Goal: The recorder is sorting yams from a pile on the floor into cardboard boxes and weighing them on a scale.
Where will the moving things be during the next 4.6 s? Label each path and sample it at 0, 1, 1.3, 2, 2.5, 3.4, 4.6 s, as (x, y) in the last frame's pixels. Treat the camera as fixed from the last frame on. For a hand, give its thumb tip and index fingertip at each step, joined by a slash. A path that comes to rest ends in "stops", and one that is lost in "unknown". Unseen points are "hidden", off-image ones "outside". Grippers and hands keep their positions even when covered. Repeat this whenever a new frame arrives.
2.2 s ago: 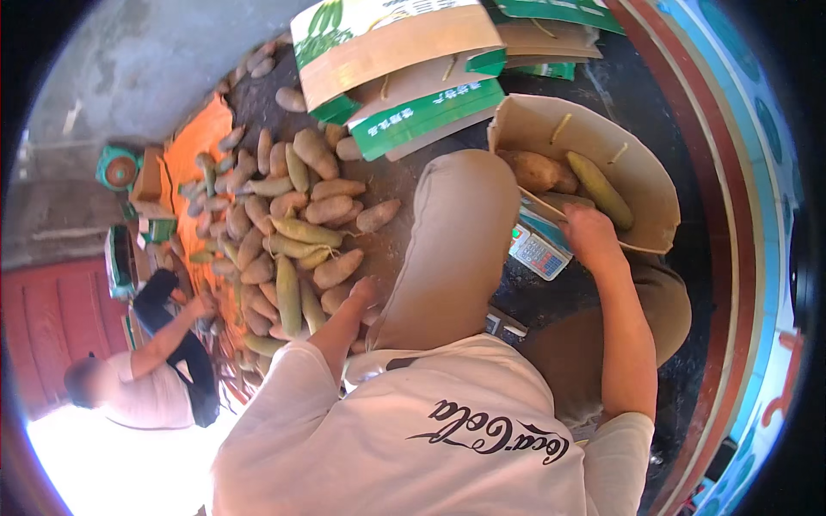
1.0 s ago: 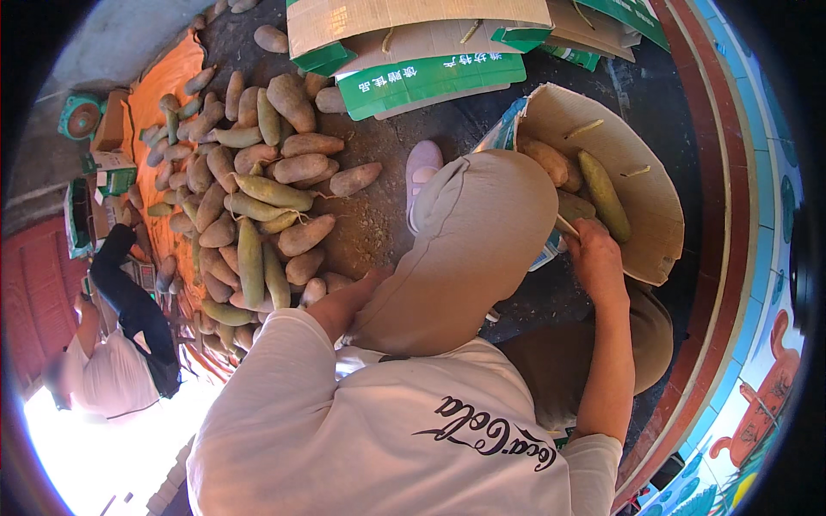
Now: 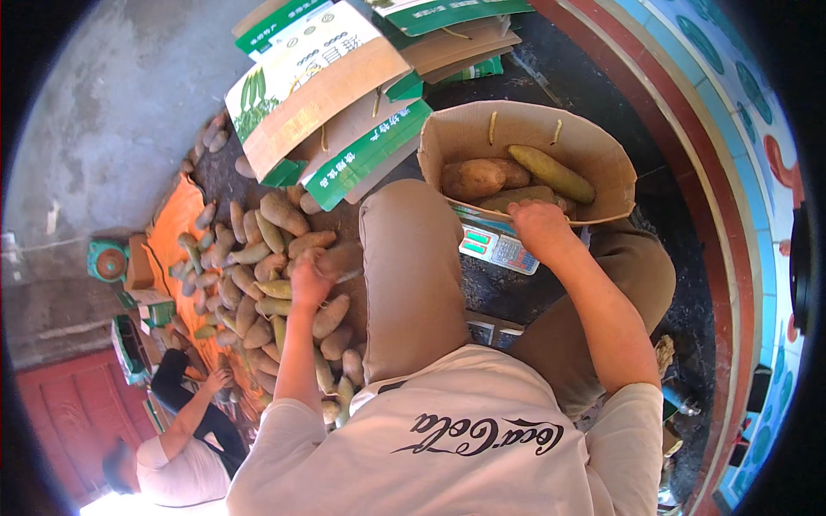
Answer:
plump brown yam: (338, 259) (533, 168) (533, 168) (522, 169) (531, 172) stops
tapered reddish yam: (330, 316) (330, 316) (330, 316) (333, 312) (337, 310) (337, 311) (357, 318)
left hand: (338, 273)/(322, 253) (338, 179)/(337, 166) (321, 248)/(317, 243) (338, 336)/(321, 317) (341, 328)/(319, 312) (340, 327)/(321, 310) (364, 275)/(352, 256)
right hand: (525, 221)/(521, 218) (515, 222)/(511, 217) (511, 224)/(513, 216) (537, 171)/(550, 180) (559, 161)/(565, 171) (509, 198)/(524, 201) (515, 214)/(528, 216)

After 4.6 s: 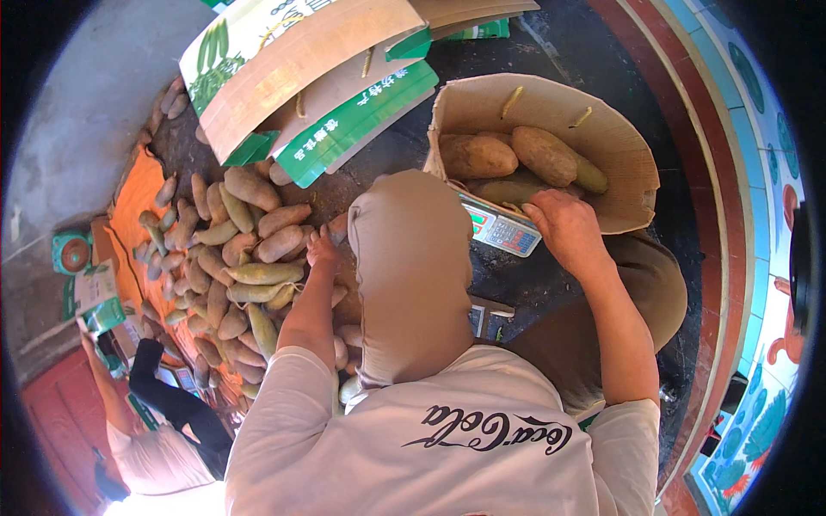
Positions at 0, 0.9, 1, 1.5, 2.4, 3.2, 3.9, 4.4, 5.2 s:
open brown cardboard box with rope handles: (545, 150) (552, 148) (561, 153) (565, 157) (565, 163) (564, 162) (559, 161) (501, 148) (501, 140)
oblong reddish-brown yam: (337, 228) (322, 201) (320, 198) (447, 108) (460, 144) stops
green and white printed carton: hidden hidden hidden (640, 435) (640, 435) (647, 416) hidden outside outside
left hand: (341, 250)/(327, 228) (325, 244)/(316, 237) (333, 230)/(317, 216) (450, 131)/(440, 60) (438, 116)/(435, 81) (470, 138)/(467, 107) (447, 165)/(440, 134) (421, 176)/(413, 144) (432, 186)/(424, 150)
right hand: (533, 209)/(545, 211) (526, 213)/(536, 211) (534, 214)/(543, 212) (555, 188)/(564, 186) (700, 294)/(706, 287) (660, 417)/(666, 414) unknown

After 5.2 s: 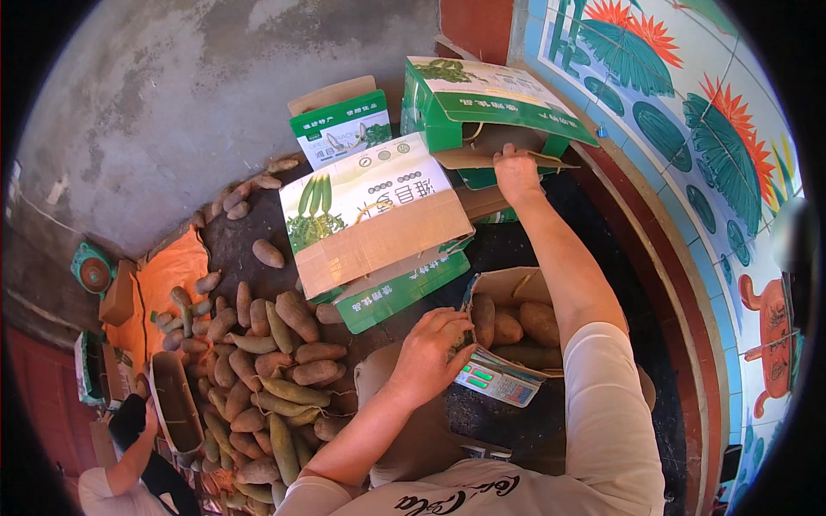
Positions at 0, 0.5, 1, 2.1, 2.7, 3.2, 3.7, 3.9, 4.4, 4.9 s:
open brown cardboard box with rope handles: (516, 320) (523, 331) (529, 374) (549, 327) (590, 372) (610, 511) outside outside outside hidden
left hand: (473, 348)/(472, 325) (478, 342)/(478, 323) (491, 326)/(488, 312) (519, 368)/(524, 354) (543, 395)/(543, 395) (578, 509)/(578, 507) (575, 363)/(585, 353) (449, 333)/(453, 320) (354, 356)/(351, 346) (348, 343)/(343, 329)
right hand: (507, 164)/(508, 162) (541, 206)/(540, 201) (627, 281)/(627, 279) (556, 291)/(564, 284) (607, 351)/(613, 347) outside outside (658, 464)/(661, 457) (683, 383)/(686, 377) (664, 341)/(664, 338)

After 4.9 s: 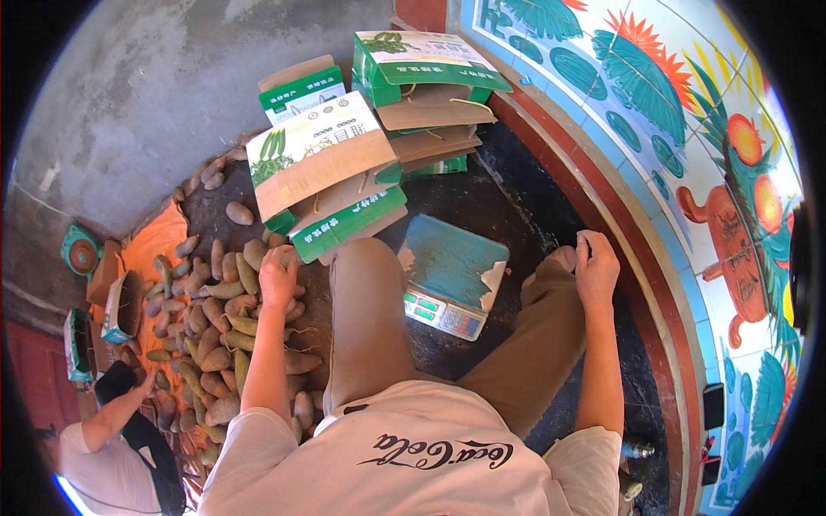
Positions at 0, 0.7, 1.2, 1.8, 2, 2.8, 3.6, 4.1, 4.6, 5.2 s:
printed carton with brown panel and green end flaps: (323, 161) (324, 154) (299, 175) (355, 135) (440, 140) (464, 254) (463, 243) (466, 249) stops
digital scale with blue platform: (452, 273) (449, 271) (451, 272) (453, 309) stops
left hand: (295, 261)/(291, 249) (292, 214)/(289, 179) (236, 180)/(235, 168) (245, 131)/(247, 123) (337, 110)/(338, 101) (426, 216)/(426, 208) (440, 276)/(436, 272) (448, 283)/(445, 278) (310, 226)/(311, 217) (295, 362)/(288, 356)
right hand: (585, 239)/(586, 237) (488, 229)/(493, 226) (485, 224)/(489, 220) (521, 190)/(524, 193) (557, 177)/(551, 177) (586, 183)/(579, 184) (558, 185)/(555, 184) (547, 188)/(546, 186) (535, 192)/(535, 188) (512, 201)/(512, 198)

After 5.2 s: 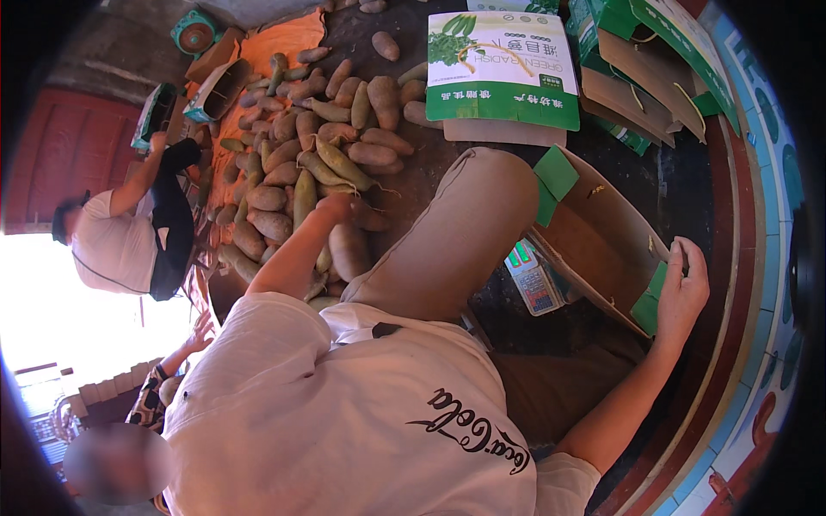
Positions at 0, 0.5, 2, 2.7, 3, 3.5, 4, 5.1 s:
printed carton with brown panel and green end flaps: (600, 243) (595, 236) (593, 228) (596, 231) (597, 223) (602, 231) (601, 240) (603, 226)
left hand: (360, 215)/(357, 205) (386, 256)/(384, 232) (415, 262)/(426, 247) (414, 259)/(424, 246) (403, 259)/(424, 241) (375, 242)/(385, 226) (379, 225)/(386, 207) (379, 197)/(374, 182)
right hand: (683, 246)/(684, 241) (662, 242)/(664, 237) (637, 243)/(639, 235) (632, 246)/(635, 238) (630, 245)/(633, 237) (631, 248)/(637, 242) (569, 288)/(580, 268) (581, 265)/(577, 261)

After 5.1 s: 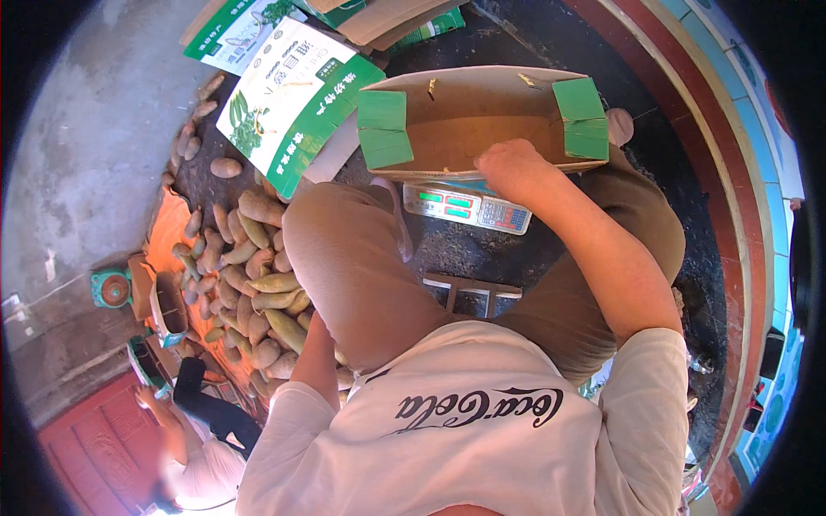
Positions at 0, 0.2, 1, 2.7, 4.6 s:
printed carton with brown panel and green end flaps: (481, 124) (486, 123) (499, 118) (493, 125) (492, 124)
large round brown yam: hidden hidden (403, 115) (493, 135) (493, 135)
left hand: (326, 280)/(315, 272) (307, 270)/(298, 264) (385, 137)/(362, 92) (308, 255)/(304, 248) unknown
right hand: (499, 174)/(495, 172) (498, 172)/(497, 172) (498, 170)/(495, 167) (483, 179)/(481, 179) (482, 176)/(481, 174)

